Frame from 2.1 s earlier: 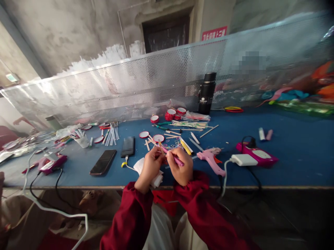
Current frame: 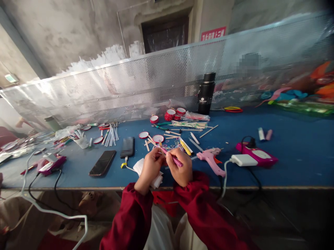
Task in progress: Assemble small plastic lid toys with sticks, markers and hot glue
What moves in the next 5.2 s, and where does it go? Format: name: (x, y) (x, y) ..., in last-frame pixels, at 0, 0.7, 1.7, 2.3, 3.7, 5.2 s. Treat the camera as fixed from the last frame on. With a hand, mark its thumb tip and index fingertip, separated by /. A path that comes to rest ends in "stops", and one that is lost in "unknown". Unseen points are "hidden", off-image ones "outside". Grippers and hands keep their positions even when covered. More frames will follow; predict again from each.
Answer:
right hand: (168, 152)/(169, 159) (170, 152)/(170, 158) (169, 153)/(170, 158) (169, 152)/(169, 158) (168, 151)/(164, 149) (168, 148)/(164, 146)

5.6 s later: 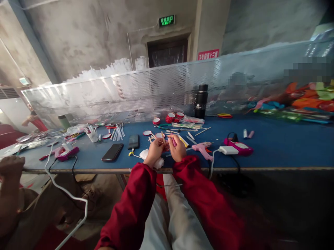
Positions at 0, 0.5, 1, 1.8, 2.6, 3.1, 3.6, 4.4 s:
right hand: (169, 138)/(167, 137) (169, 138)/(166, 137) (170, 138)/(167, 137) (169, 141)/(170, 143) stops

